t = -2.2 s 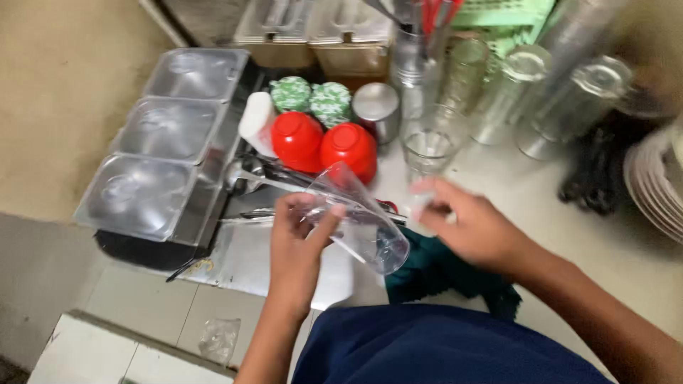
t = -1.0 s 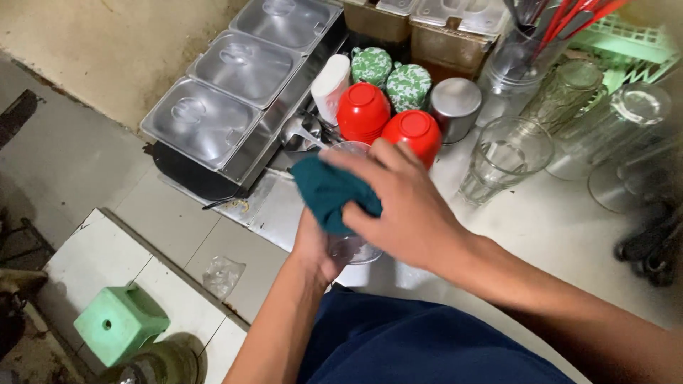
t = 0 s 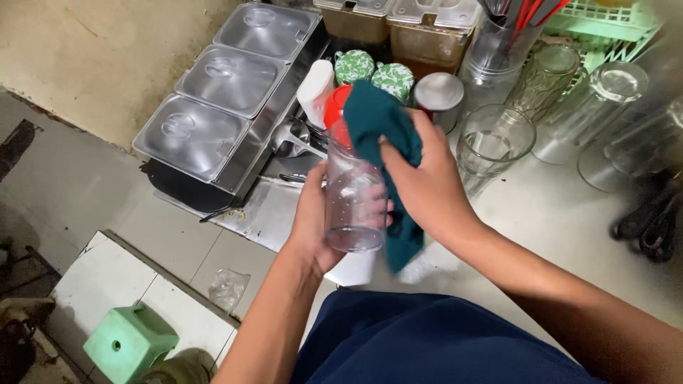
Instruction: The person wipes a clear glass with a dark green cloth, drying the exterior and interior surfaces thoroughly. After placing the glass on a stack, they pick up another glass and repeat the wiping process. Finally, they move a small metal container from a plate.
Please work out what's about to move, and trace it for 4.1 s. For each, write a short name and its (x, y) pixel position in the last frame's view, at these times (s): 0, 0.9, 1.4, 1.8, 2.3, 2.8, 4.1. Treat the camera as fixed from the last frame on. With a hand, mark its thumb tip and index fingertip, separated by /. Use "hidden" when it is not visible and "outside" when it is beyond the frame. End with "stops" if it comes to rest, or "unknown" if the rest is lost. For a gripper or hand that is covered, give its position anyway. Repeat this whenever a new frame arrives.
tall clear plastic tumbler: (355, 190) (362, 184) (363, 192) (363, 186) (366, 171) (363, 175) (342, 121)
dark green cloth: (386, 155) (364, 169) (373, 159) (388, 143) (408, 160) (371, 165) (394, 219)
left hand: (325, 158)/(373, 171) (328, 154)/(366, 159) (335, 153)/(379, 163) (334, 140)/(378, 155) (330, 136)/(380, 157) (330, 129)/(378, 137) (350, 110)/(331, 97)
right hand: (383, 146)/(392, 116) (377, 199)/(370, 147) (392, 190)/(389, 135) (403, 165)/(406, 114) (407, 154)/(418, 115) (392, 197)/(386, 137) (412, 150)/(384, 165)

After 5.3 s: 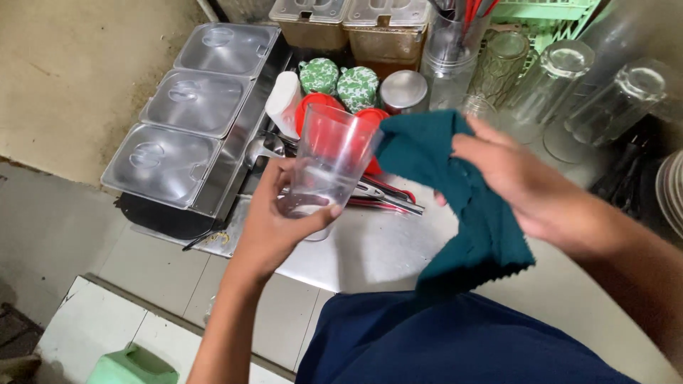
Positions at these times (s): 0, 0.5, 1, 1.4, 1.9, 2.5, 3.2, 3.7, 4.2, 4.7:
tall clear plastic tumbler: (327, 167) (330, 148) (361, 145) (358, 159) (357, 151) (375, 142) (372, 146) (379, 152) (396, 138) (382, 152)
dark green cloth: (461, 203) (466, 195) (413, 175) (372, 172) (353, 164) (418, 202) (403, 198) (383, 189) (425, 207) (415, 211)
left hand: (336, 212)/(312, 167) (304, 160)/(289, 123) (299, 130)/(330, 126) (309, 125)/(345, 123) (324, 117)/(343, 125) (331, 106)/(383, 107) (355, 116)/(378, 120) (368, 120)/(376, 125) (344, 122)/(375, 121) (347, 114)/(394, 116)
right hand: (450, 141)/(429, 133) (432, 178)/(402, 151) (407, 172)/(384, 135) (390, 199)/(392, 168) (400, 213)/(363, 174) (425, 151)/(395, 136) (414, 148)/(383, 156) (381, 204)/(369, 143) (403, 173)/(383, 113) (424, 144)/(387, 137)

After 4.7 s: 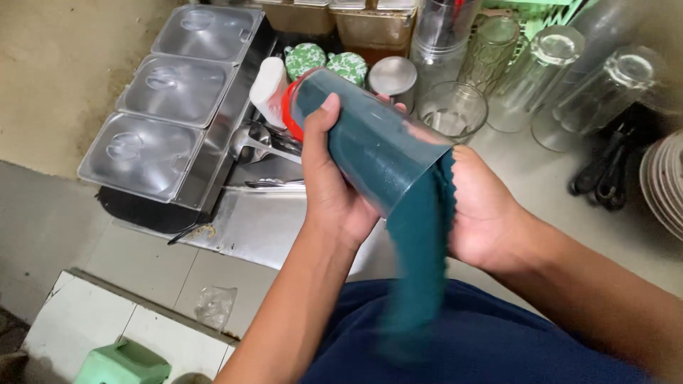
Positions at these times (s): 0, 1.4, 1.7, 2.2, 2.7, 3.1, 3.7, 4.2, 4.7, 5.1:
tall clear plastic tumbler: (368, 137) (355, 118) (363, 125) (355, 116) (348, 148) (350, 154) (362, 174) (361, 162) (326, 142) (359, 149)
dark green cloth: (406, 197) (391, 190) (384, 201) (385, 196) (383, 215) (387, 220) (365, 200) (383, 199) (370, 209) (377, 192)
left hand: (329, 96)/(380, 97) (328, 97)/(390, 89) (339, 81)/(357, 84) (313, 84)/(352, 88) (320, 114)/(356, 122) (325, 128)/(355, 130) (337, 133)/(353, 135) (336, 129)/(354, 134) (286, 106)/(343, 107) (316, 105)/(343, 105)
right hand: (413, 127)/(375, 120) (389, 126)/(356, 95) (368, 177)/(348, 110) (380, 132)/(354, 88) (383, 168)/(358, 151) (371, 163)/(342, 135) (365, 216)/(337, 159) (366, 197)/(345, 137) (375, 158)/(348, 136) (361, 189)/(345, 119)

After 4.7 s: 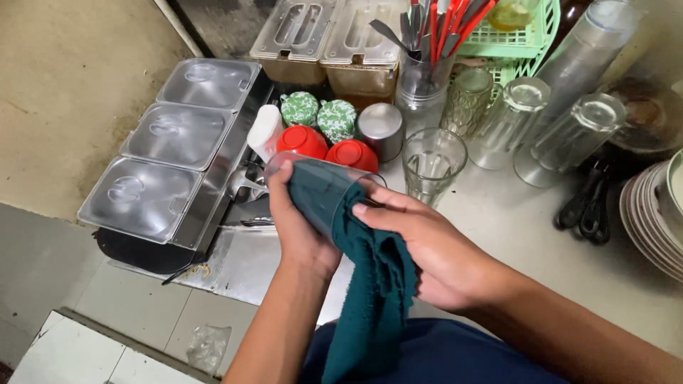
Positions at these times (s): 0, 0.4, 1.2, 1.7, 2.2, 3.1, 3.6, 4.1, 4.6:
tall clear plastic tumbler: (322, 194) (352, 200) (353, 175) (338, 183) (350, 174) (342, 161) (359, 163) (331, 147) (306, 146)
dark green cloth: (363, 256) (368, 241) (383, 243) (373, 249) (386, 240) (401, 235) (353, 186) (375, 230) (429, 243)
left hand: (286, 164)/(337, 163) (313, 163)/(337, 161) (310, 143)/(345, 136) (304, 148)/(336, 159) (302, 145)/(328, 134) (311, 137)/(346, 135) (346, 136)/(365, 139) (302, 127)/(334, 117) (280, 130)/(325, 128)
right hand: (365, 209)/(341, 188) (354, 238)/(338, 176) (376, 177)/(349, 161) (373, 206)/(341, 169) (377, 174)/(347, 163) (390, 172)/(363, 181) (355, 210)/(340, 140) (387, 162)/(359, 177) (420, 186)/(369, 193)

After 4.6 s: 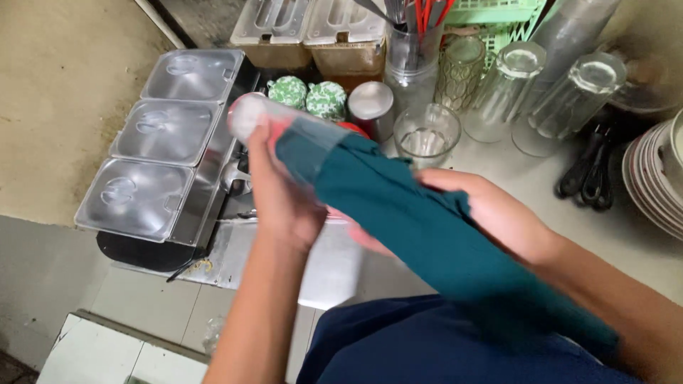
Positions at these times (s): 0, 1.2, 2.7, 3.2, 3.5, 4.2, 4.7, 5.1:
tall clear plastic tumbler: (290, 137) (366, 159) (332, 148) (328, 111) (368, 115) (362, 220) (346, 246) (349, 240)
dark green cloth: (427, 229) (441, 239) (374, 137) (377, 212) (402, 226) (412, 207) (333, 198) (352, 190)
left hand: (260, 121)/(309, 116) (303, 166)/(332, 167) (255, 141)/(339, 108) (253, 130)/(307, 80) (269, 124)/(351, 78) (220, 156)/(365, 196) (241, 159)/(351, 201) (289, 183)/(355, 206)
right hand: (413, 170)/(361, 181) (393, 174)/(385, 175) (359, 153)/(380, 94) (366, 131)/(350, 125) (394, 119)/(347, 141) (396, 161)/(389, 188) (331, 233)/(354, 230) (347, 217)/(350, 202)

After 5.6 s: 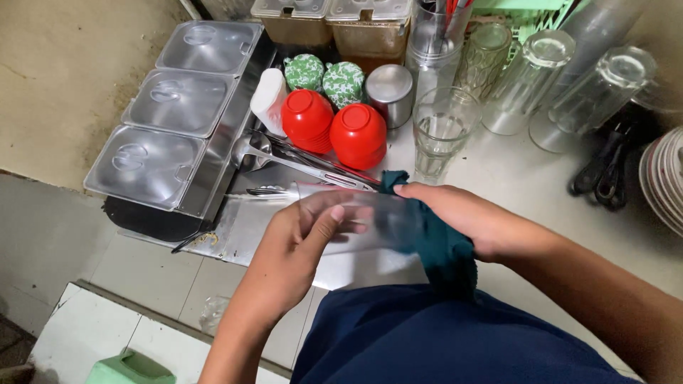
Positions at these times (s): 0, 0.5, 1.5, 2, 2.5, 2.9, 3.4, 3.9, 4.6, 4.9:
tall clear plastic tumbler: (357, 221) (350, 175) outside outside outside outside outside outside stops
dark green cloth: (435, 237) (455, 243) (462, 228) stops
faceted clear drinking glass: (442, 132) (442, 132) (442, 132) (442, 132) (442, 132) (442, 132) (442, 132) (442, 132) (446, 135) (421, 137)
left hand: (338, 209)/(356, 198) (289, 167)/(326, 162) (591, 7)/outside outside outside outside outside (441, 36)/(458, 31) (335, 181)/(347, 168) (406, 167)/(360, 120)
right hand: (404, 192)/(391, 213) (431, 204)/(404, 190) outside outside outside outside (648, 4)/outside (543, 130)/(548, 98) (447, 152)/(465, 141) (450, 151)/(461, 134)

